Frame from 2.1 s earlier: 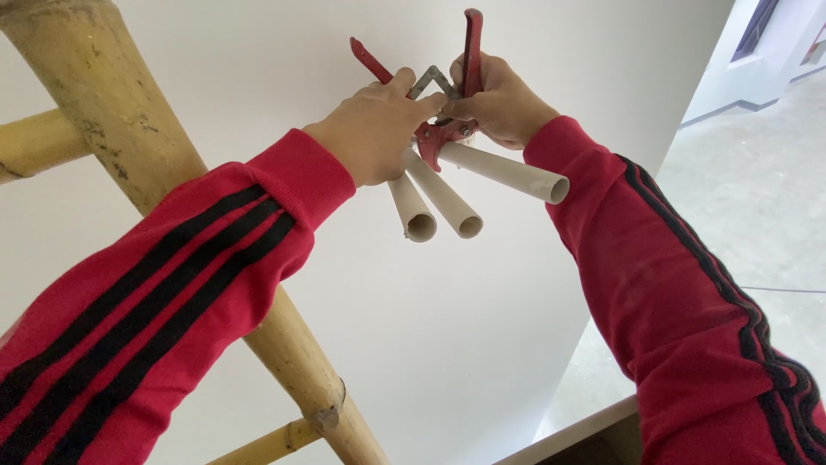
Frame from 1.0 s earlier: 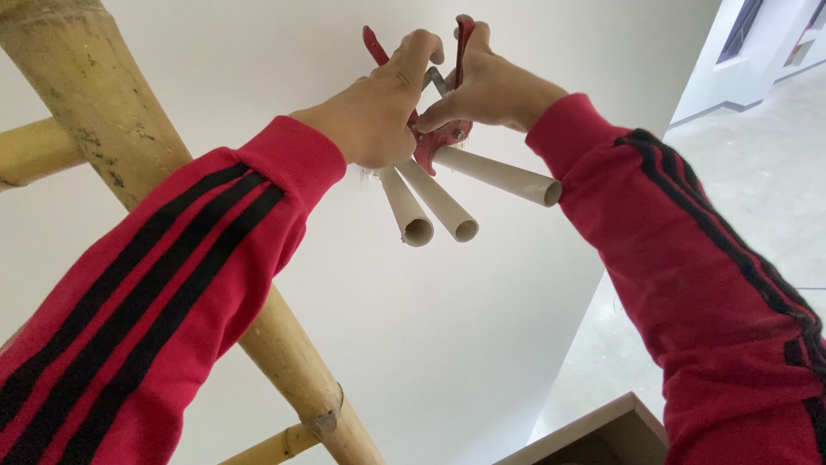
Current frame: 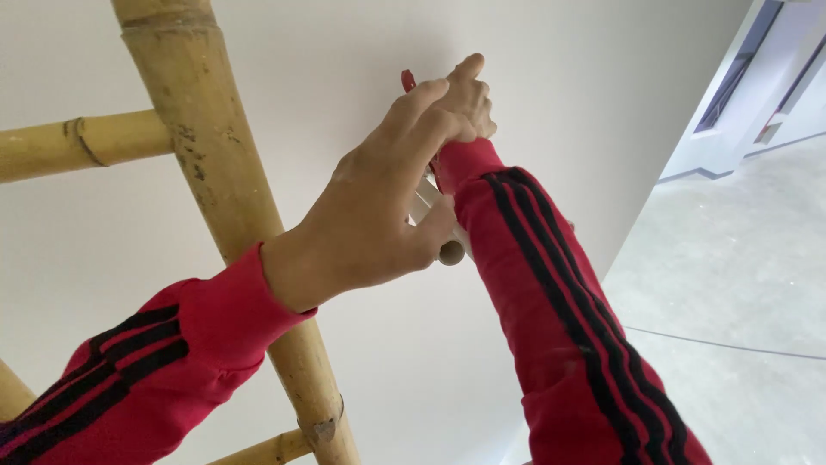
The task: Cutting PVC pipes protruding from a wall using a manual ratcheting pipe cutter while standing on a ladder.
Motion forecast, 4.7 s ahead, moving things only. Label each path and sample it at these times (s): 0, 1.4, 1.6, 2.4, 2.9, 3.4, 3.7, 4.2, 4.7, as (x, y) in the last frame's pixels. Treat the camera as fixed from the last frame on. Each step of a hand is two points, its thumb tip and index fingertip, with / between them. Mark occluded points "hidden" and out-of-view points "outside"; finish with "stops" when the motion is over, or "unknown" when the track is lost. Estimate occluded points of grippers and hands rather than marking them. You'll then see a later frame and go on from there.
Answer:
red ratcheting pipe cutter: (409, 85) (450, 151) (452, 148) (451, 154) (454, 156) (457, 155) (441, 146) (468, 147) (477, 153)
left hand: (444, 198)/(459, 140) (425, 168)/(415, 172) (424, 168)/(414, 177) (423, 184)/(416, 190) (426, 181)/(420, 189) (428, 178)/(415, 193) (437, 188)/(423, 198) (436, 197)/(425, 203) (431, 211)/(429, 211)
right hand: (416, 92)/(453, 77) (447, 98)/(467, 85) (456, 102)/(477, 94) (455, 98)/(475, 95) (461, 97)/(490, 88) (472, 98)/(489, 94) (425, 99)/(461, 72) (465, 91)/(498, 99) (493, 94)/(526, 106)

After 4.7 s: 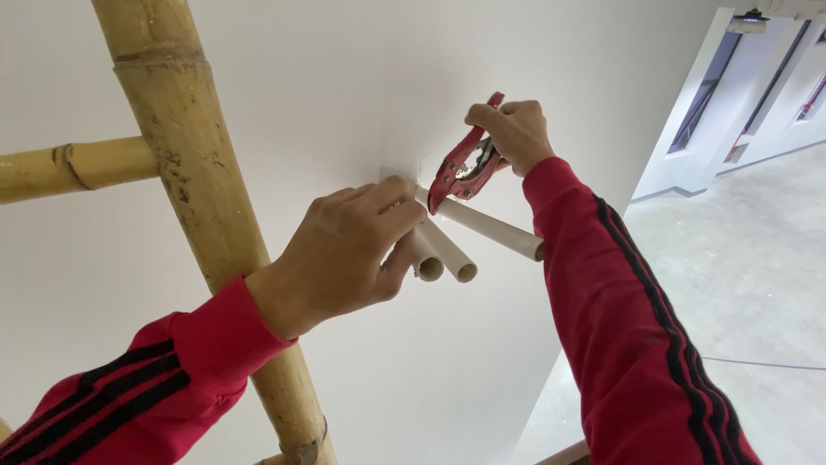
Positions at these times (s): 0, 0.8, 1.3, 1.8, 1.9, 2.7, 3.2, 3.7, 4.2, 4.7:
red ratcheting pipe cutter: (454, 174) (468, 190) (471, 189) (472, 186) (471, 181) (468, 187) (476, 188) (470, 186) (470, 193) (454, 225)
left hand: (408, 230)/(406, 230) (389, 232)/(425, 211) (412, 257)/(452, 266) (412, 302)/(441, 295) (422, 308)/(445, 299) (434, 315)/(441, 315) stops
right hand: (468, 120)/(499, 131) (506, 156)/(507, 170) (511, 185)/(509, 200) (507, 179)/(504, 186) (505, 170)/(507, 175) (509, 182)/(509, 184) (506, 186)/(516, 207) (461, 191)/(502, 175) (491, 216)/(501, 207) (446, 253)/(460, 243)

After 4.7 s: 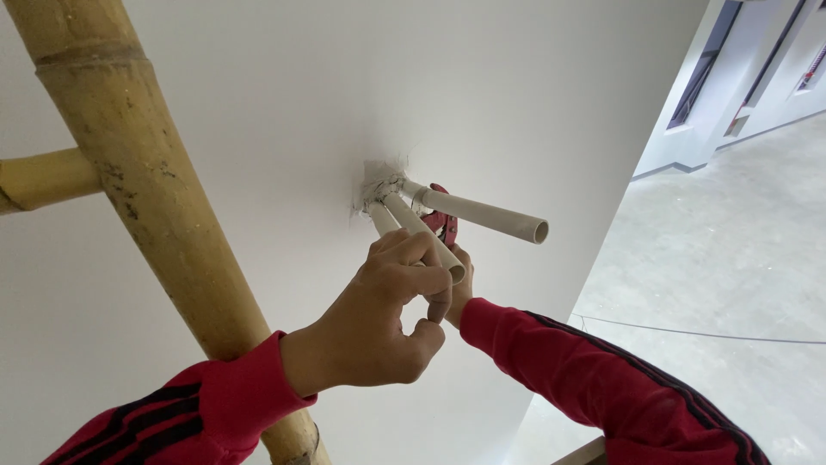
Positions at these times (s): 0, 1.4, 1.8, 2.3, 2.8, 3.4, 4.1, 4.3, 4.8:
red ratcheting pipe cutter: (443, 225) (441, 225) (453, 185) (451, 183) (451, 182) (457, 192) (442, 224) (452, 190) (551, 147)
left hand: (422, 326)/(426, 326) (420, 323)/(423, 320) (425, 319)/(432, 314) (431, 276)/(454, 254) (432, 292)/(448, 289) (432, 300)/(452, 292) (443, 296)/(455, 270) (450, 279)/(456, 240) (395, 228)/(395, 188)
right hand: (435, 254)/(449, 243) (451, 254)/(449, 244) (470, 191)/(481, 192) (477, 209)/(488, 192) (473, 178)/(479, 166) (476, 234)/(488, 188) (429, 250)/(450, 210) (467, 211)/(477, 181) (543, 156)/(576, 156)

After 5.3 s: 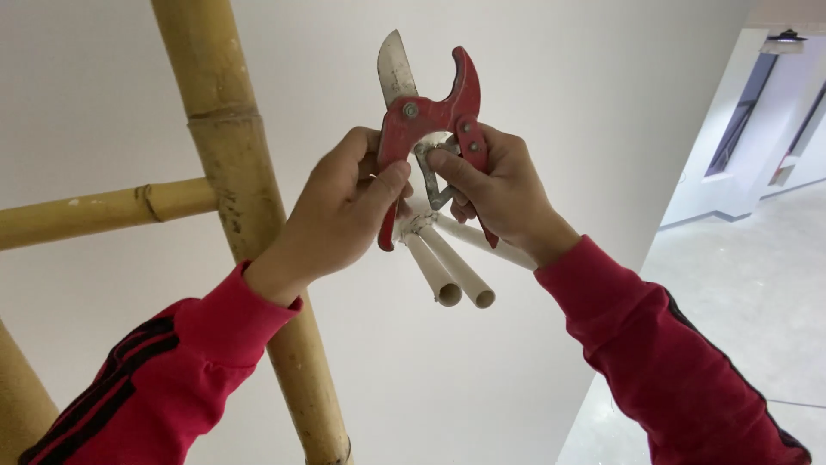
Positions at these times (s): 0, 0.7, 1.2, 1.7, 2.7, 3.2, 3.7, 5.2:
red ratcheting pipe cutter: (430, 116) (431, 130) (423, 122) (418, 130) (415, 119) (418, 122) (404, 105) (483, 200)
left hand: (409, 162)/(407, 153) (403, 156)/(392, 167) (417, 159)/(390, 179) (399, 163)/(375, 179) (402, 149)/(417, 135) (412, 173)/(421, 174) (422, 136)/(429, 135) (450, 186)/(474, 142)
right hand: (437, 146)/(447, 162) (439, 180)/(448, 186) (431, 177)/(451, 181) (424, 174)/(424, 167) (431, 157)/(426, 153) (432, 160)/(433, 140) (450, 171)/(453, 83) (512, 209)/(530, 226)

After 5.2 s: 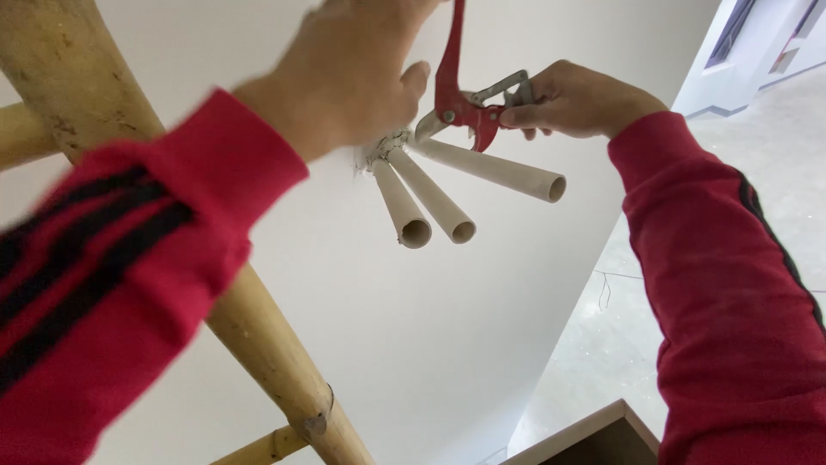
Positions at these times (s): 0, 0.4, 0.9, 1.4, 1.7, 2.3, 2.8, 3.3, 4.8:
red ratcheting pipe cutter: (462, 110) (452, 122) (460, 122) (448, 115) (451, 119) (439, 120) (444, 116) (439, 118) (436, 114)
left hand: (415, 92)/(442, 23) (394, 124)/(439, 50) (417, 153)/(456, 89) (412, 165)/(435, 158) (407, 171)/(442, 154) (358, 97)/(375, 63) (378, 82)/(364, 70) (357, 73)/(367, 70) (354, 89)/(358, 82)
right hand: (499, 119)/(522, 138) (499, 138)/(490, 131) (511, 103)/(510, 111) (513, 87)/(497, 78) (498, 79)/(495, 71) (499, 67)/(488, 68) (494, 58)/(489, 51) (503, 66)/(495, 60) (485, 62)/(482, 52)

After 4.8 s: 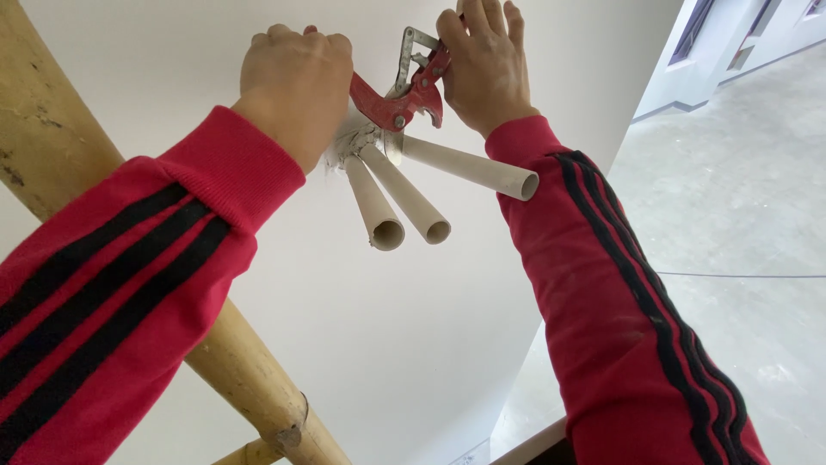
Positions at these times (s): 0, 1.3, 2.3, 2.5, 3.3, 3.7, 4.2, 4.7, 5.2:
left hand: (318, 80)/(323, 73) (361, 124)/(411, 64) (379, 82)/(331, 5) (410, 104)/(390, 80) (387, 86)/(377, 64) (385, 86)/(376, 60) (385, 86)/(377, 59) (386, 89)/(378, 52) (400, 95)/(375, 66)
right hand: (454, 54)/(451, 43) (411, 67)/(422, 56) (416, 81)/(420, 55) (414, 82)/(420, 58) (406, 90)/(413, 76) (411, 72)/(426, 57) (412, 85)/(422, 62) (410, 92)/(421, 75) (414, 49)/(404, 46)

